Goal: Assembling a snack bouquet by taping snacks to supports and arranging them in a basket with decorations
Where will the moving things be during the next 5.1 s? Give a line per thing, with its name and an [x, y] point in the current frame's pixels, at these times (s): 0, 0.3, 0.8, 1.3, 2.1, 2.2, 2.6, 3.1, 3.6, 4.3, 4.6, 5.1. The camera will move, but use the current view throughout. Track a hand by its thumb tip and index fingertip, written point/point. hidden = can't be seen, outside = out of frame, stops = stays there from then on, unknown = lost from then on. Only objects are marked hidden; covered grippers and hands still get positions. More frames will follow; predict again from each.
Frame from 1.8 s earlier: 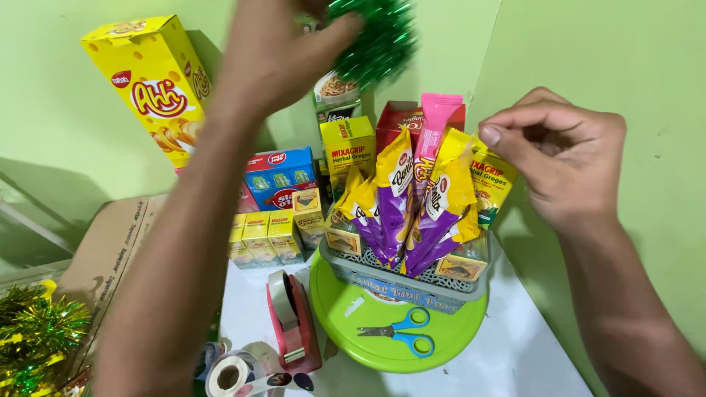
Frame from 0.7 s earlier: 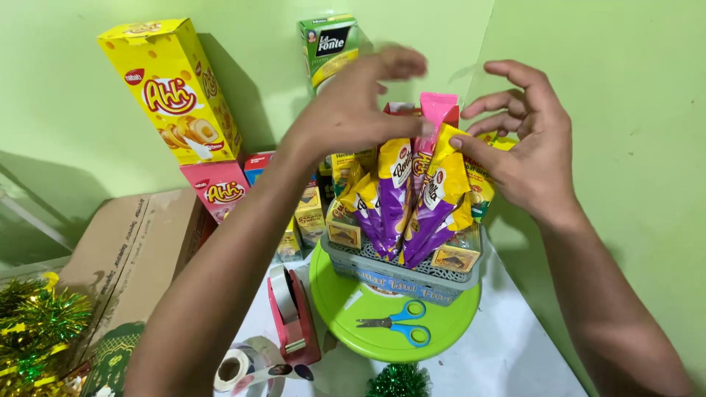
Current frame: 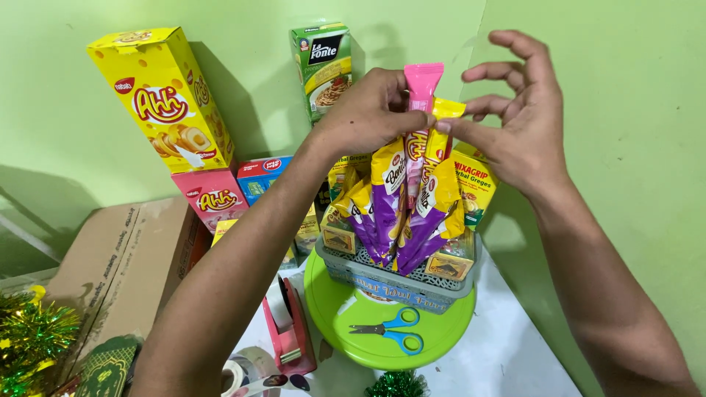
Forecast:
left hand: [430, 119]/[431, 121] [432, 113]/[440, 104] [431, 125]/[435, 109] [425, 122]/[400, 116] [423, 143]/[415, 115] [423, 143]/[416, 117] [425, 145]/[416, 130] [425, 142]/[398, 131] [422, 143]/[402, 128] [421, 143]/[400, 129] [422, 143]/[401, 128] [422, 111]/[414, 108]
right hand: [438, 120]/[493, 42] [442, 114]/[493, 35] [468, 105]/[469, 85] [441, 97]/[461, 67] [468, 103]/[499, 38] [479, 114]/[507, 50] [494, 124]/[510, 85] [435, 96]/[441, 93] [431, 90]/[435, 92] [425, 86]/[434, 91] stops

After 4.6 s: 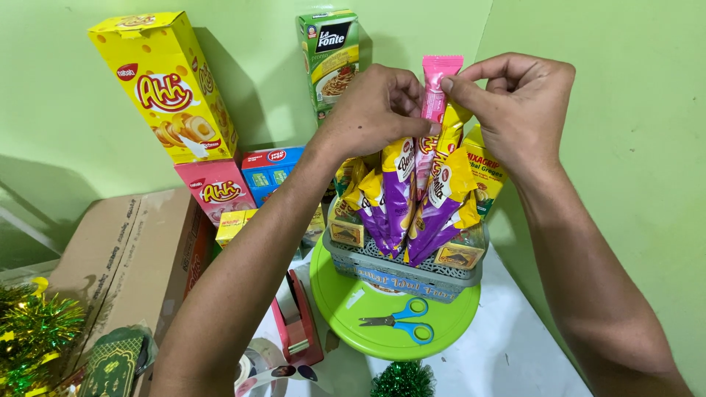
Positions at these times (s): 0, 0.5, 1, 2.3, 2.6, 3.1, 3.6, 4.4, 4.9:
pink Ahh snack stick: [432, 112] [432, 116] [428, 116] [428, 118] [427, 118] [427, 148] stops
left hand: [439, 132]/[418, 117] [442, 98]/[433, 95] [429, 86]/[417, 87] [422, 81]/[419, 82] [421, 83]/[422, 64] [394, 72]/[398, 43] [391, 332]/[389, 311] outside [278, 372]/[252, 336]
right hand: [444, 71]/[457, 77] [446, 73]/[456, 81] [442, 83]/[450, 78] [449, 92]/[462, 71] [446, 92]/[457, 72] [494, 84]/[512, 67] [443, 391]/[431, 361] outside [284, 336]/[291, 348]

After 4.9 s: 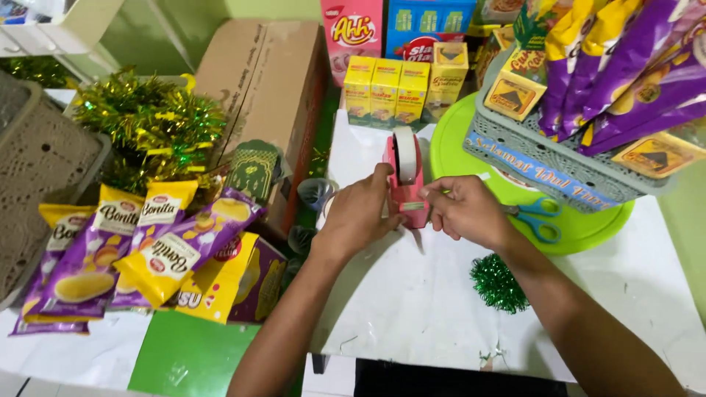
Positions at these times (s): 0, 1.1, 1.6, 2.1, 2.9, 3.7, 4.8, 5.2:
left hand: [405, 221]/[387, 180] [424, 210]/[400, 189] [407, 220]/[394, 199] [410, 210]/[399, 195] [405, 217]/[393, 202] [402, 237]/[391, 219] [406, 218]/[379, 229] [404, 217]/[379, 228]
right hand: [419, 190]/[421, 204] [421, 198]/[423, 210] [420, 201]/[418, 211] [422, 198]/[422, 211] [420, 203]/[419, 209] [422, 204]/[419, 210] stops

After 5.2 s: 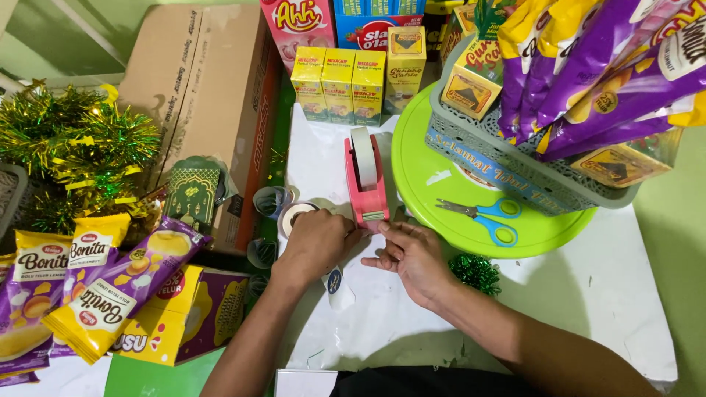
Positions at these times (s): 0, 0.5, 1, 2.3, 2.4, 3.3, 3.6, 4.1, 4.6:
pink Ahh snack stick: [657, 17] [657, 17] [657, 17] [657, 17] [657, 17] [657, 17] [657, 17] outside outside
lime green turntable: [491, 184] [491, 184] [491, 184] [534, 191] [531, 190] [656, 203] stops
piece of clear tape: [374, 225] [379, 230] [412, 221] hidden hidden hidden outside outside outside
left hand: [363, 230]/[339, 242] [362, 231]/[342, 242] [401, 275]/[393, 210] [555, 276]/[560, 249] [548, 277]/[551, 251] [432, 207]/[426, 235] outside outside outside
right hand: [381, 226]/[368, 223] [371, 236]/[376, 241] [444, 252]/[417, 233] outside outside outside outside outside outside

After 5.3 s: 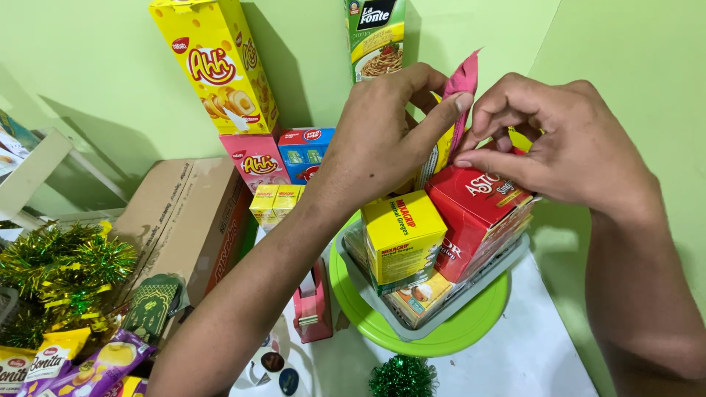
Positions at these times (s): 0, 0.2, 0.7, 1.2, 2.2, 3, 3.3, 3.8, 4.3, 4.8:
gray basket of snacks: [435, 283] [435, 283] [435, 283] [435, 283] [435, 283] [420, 280] [417, 279] [419, 273] [415, 260] [426, 255]
left hand: [465, 95]/[450, 104] [467, 95]/[451, 105] [469, 101]/[456, 105] [473, 100]/[456, 105] [445, 141]/[435, 115] [433, 174]/[429, 129] [424, 177]/[426, 133] [334, 243]/[326, 194] [317, 253]/[310, 224] [402, 105]/[395, 74]
right hand: [457, 168]/[478, 132] [459, 166]/[478, 131] [462, 152]/[495, 109] [491, 168]/[464, 162] [519, 173]/[462, 165] [509, 167]/[459, 168] [535, 144]/[486, 148] [526, 218]/[499, 174] [548, 127]/[513, 126] [486, 71]/[487, 42]

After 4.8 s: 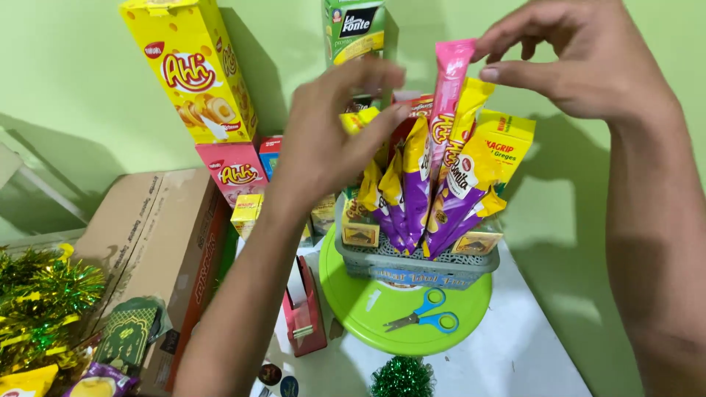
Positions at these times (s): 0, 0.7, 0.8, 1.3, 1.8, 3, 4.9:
left hand: [415, 106]/[406, 76] [434, 74]/[444, 62] [412, 68]/[423, 43] [363, 321]/[361, 302] [356, 345]/[377, 305] [359, 334]/[367, 318] [355, 381]/[354, 370]
right hand: [481, 74]/[482, 48] [481, 48]/[492, 27] [489, 63]/[507, 34] [491, 338]/[490, 320] [423, 330]/[421, 312] [399, 343]/[400, 332] [363, 338]/[359, 334]

